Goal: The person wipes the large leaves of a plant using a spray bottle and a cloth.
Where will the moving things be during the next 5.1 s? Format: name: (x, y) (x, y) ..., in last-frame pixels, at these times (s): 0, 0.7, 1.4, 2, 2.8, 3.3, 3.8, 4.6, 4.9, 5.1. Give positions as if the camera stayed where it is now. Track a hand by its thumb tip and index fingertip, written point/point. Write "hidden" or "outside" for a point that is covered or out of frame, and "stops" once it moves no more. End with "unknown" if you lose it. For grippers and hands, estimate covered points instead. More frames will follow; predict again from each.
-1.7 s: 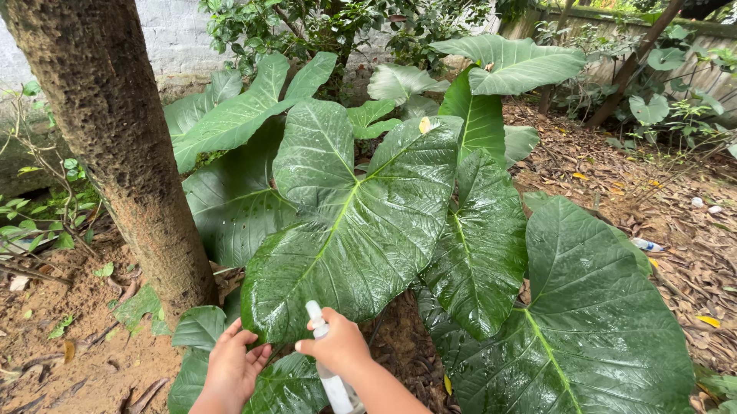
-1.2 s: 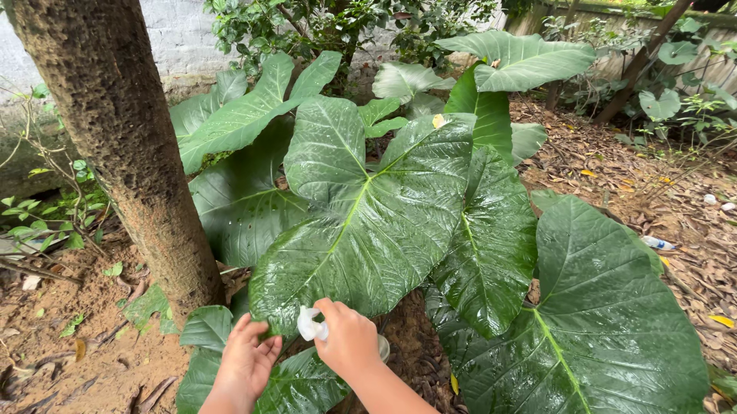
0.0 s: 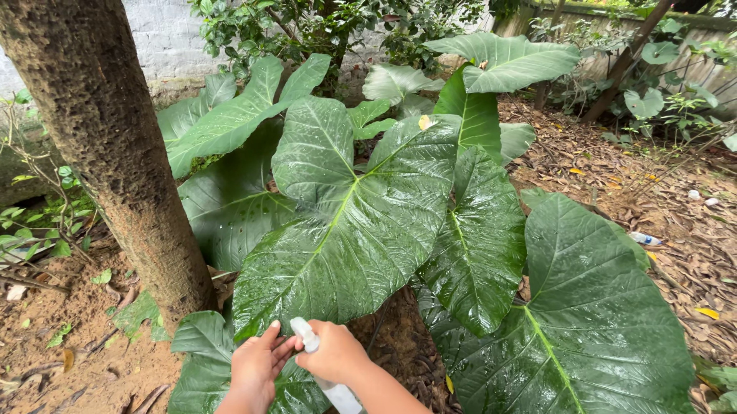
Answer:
clear spray bottle with white nozzle: (328, 374) (330, 370) (333, 371) (338, 360) (336, 366) (342, 367) (320, 342) stops
left hand: (274, 324)/(274, 335) (267, 322)/(268, 332) (262, 321)/(265, 332) (260, 322)/(264, 332) (259, 325)/(260, 333) (265, 321)/(266, 331) (265, 330)/(264, 335) (250, 312)/(237, 318) (251, 308)/(240, 307) (264, 301)/(241, 292)
right hand: (300, 360)/(304, 347) (308, 355)/(310, 340) (312, 360)/(313, 353) (317, 345)/(323, 333) (308, 344)/(315, 333) (314, 347)/(321, 338) (302, 344)/(302, 320) (307, 340)/(299, 322) (306, 352)/(309, 323) (297, 359)/(303, 323)

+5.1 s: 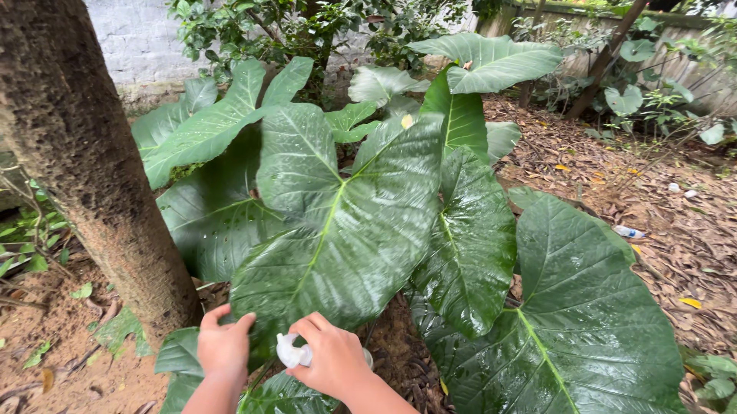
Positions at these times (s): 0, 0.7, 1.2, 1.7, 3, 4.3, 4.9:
clear spray bottle with white nozzle: (317, 356) (319, 345) (331, 338) (310, 362) (306, 372) (319, 350) (331, 347)
left hand: (253, 315)/(229, 307) (275, 329)/(282, 315) (256, 289)/(243, 299) (253, 304)/(259, 312) (249, 309)/(259, 310) (250, 310)/(257, 313) (240, 307)/(244, 311)
right hand: (288, 375)/(293, 337) (282, 336)/(292, 313) (306, 311)/(314, 295) (285, 341)/(290, 332) (285, 361)/(291, 350) (291, 323)/(297, 313) (304, 321)/(317, 309)

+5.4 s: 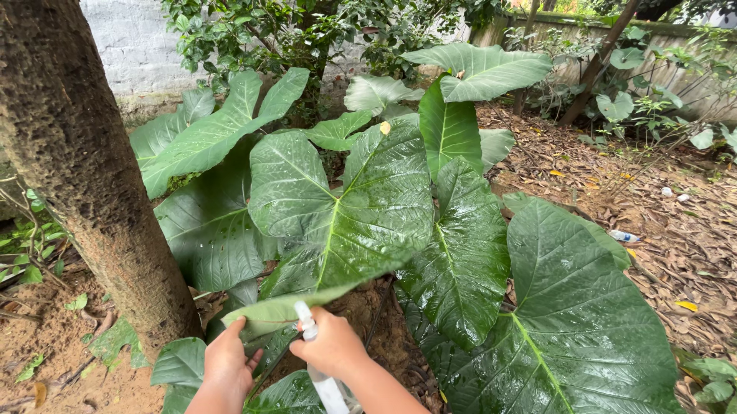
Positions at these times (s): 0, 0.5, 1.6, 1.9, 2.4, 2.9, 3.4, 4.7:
clear spray bottle with white nozzle: (322, 365) (317, 371) (319, 372) (321, 372) (321, 381) (322, 383) (318, 377) (313, 387)
large wet elephant ear leaf with yellow spot: (336, 222) (335, 222) (330, 221) (331, 222) (331, 227) (339, 232) (336, 231) (337, 239)
left hand: (239, 318)/(244, 322) (237, 324)/(236, 325) (244, 341)/(241, 333) (246, 344)/(242, 333) (251, 346)/(251, 323) (273, 350)/(254, 305) (262, 329)/(251, 307) (281, 349)/(268, 315)
right hand: (297, 348)/(305, 331) (288, 359)/(287, 345) (291, 354)/(291, 334) (285, 350)/(293, 339) (285, 365)/(292, 351) (285, 363)/(294, 349) (283, 354)/(291, 347) (280, 366)/(284, 352)

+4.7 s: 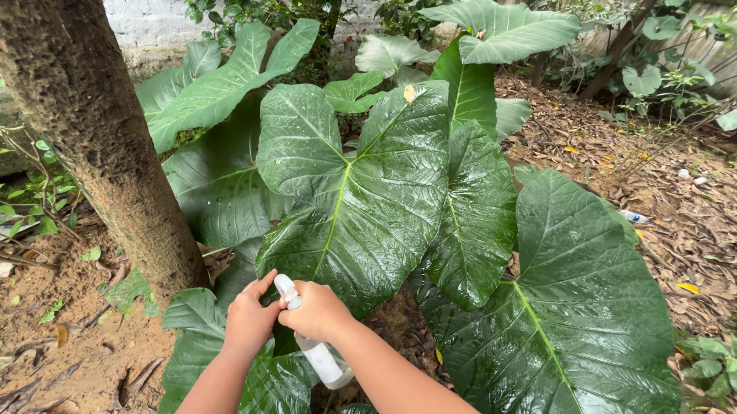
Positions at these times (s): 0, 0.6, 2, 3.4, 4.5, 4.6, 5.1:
clear spray bottle with white nozzle: (314, 338) (312, 345) (320, 367) (329, 369) (324, 355) (326, 355) (340, 353)
left hand: (284, 303)/(273, 271) (274, 302)/(268, 275) (259, 322)/(261, 287) (269, 323)/(242, 277) (270, 332)/(268, 297) (269, 332)/(267, 298) (262, 327)/(264, 302)
right hand: (283, 317)/(287, 305) (280, 328)/(283, 318) (293, 350)/(298, 344) (304, 350)/(306, 343) (300, 336)/(301, 329) (303, 326)/(307, 321) (319, 323)/(324, 319)

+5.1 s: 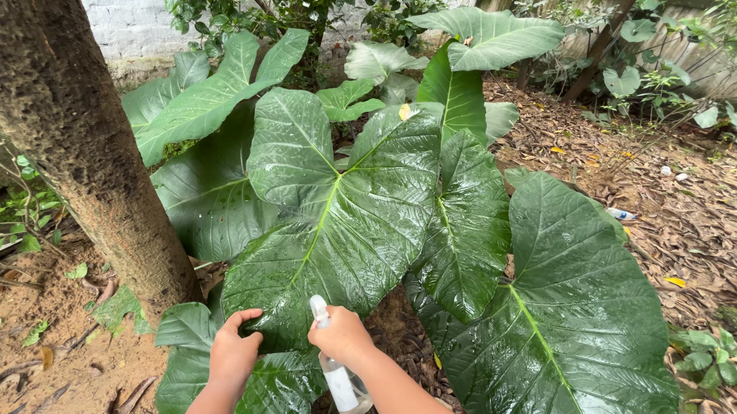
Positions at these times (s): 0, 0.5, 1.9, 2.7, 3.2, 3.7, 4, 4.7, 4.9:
clear spray bottle with white nozzle: (337, 361) (338, 354) (317, 344) (319, 343) (313, 348) (315, 351) (316, 351) (309, 350) (310, 347)
left hand: (258, 338)/(259, 313) (253, 342)/(253, 314) (248, 346)/(245, 320) (268, 338)/(244, 300) (274, 330)/(247, 296) (263, 336)/(256, 288) (275, 338)/(257, 286) (268, 320)/(270, 298) (269, 326)/(271, 296)
right hand: (315, 332)/(320, 327) (315, 325)/(318, 320) (298, 329)/(304, 317) (301, 330)/(305, 324) (290, 331)/(293, 322) (290, 328)/(291, 318) (291, 322)/(293, 319) (281, 329)/(283, 320) (282, 324)/(285, 319)

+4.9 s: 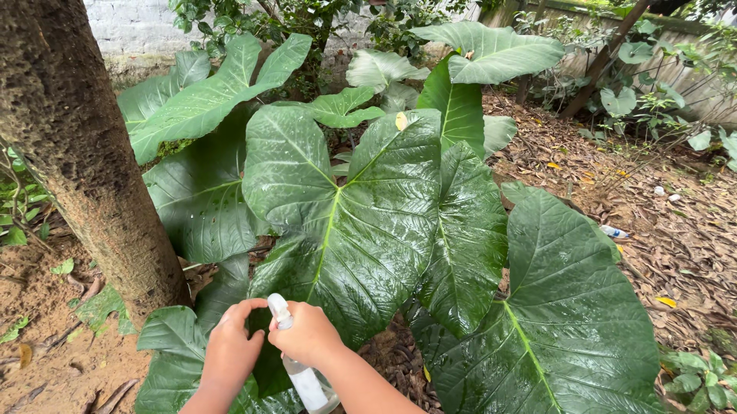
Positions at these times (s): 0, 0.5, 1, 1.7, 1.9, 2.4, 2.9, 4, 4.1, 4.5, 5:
clear spray bottle with white nozzle: (299, 359) (301, 353) (301, 346) (307, 341) (311, 339) (317, 344) (315, 352) (347, 356) (350, 357) (349, 360) (308, 354)
large wet elephant ear leaf with yellow spot: (334, 228) (335, 233) (334, 233) (329, 245) (331, 244) (323, 245) (322, 242) (322, 239) (326, 237) (321, 232) (319, 218)
left hand: (258, 335)/(262, 304) (269, 351)/(264, 287) (276, 339)/(274, 291) (261, 332)/(275, 304) (262, 328)/(272, 304) (270, 328)/(262, 311) (265, 338)/(251, 299) (255, 320)/(241, 284) (256, 318)/(244, 281) (238, 325)/(229, 294) (247, 338)/(211, 327)
right hand: (272, 334)/(275, 329) (276, 325)/(279, 321) (277, 317)/(282, 311) (284, 310)/(290, 308) (292, 308)/(298, 301) (297, 316)/(303, 309) (291, 329)/(295, 323) (333, 327)/(349, 318) (343, 326)/(356, 322) (345, 332)/(349, 322) (306, 316)/(308, 303)

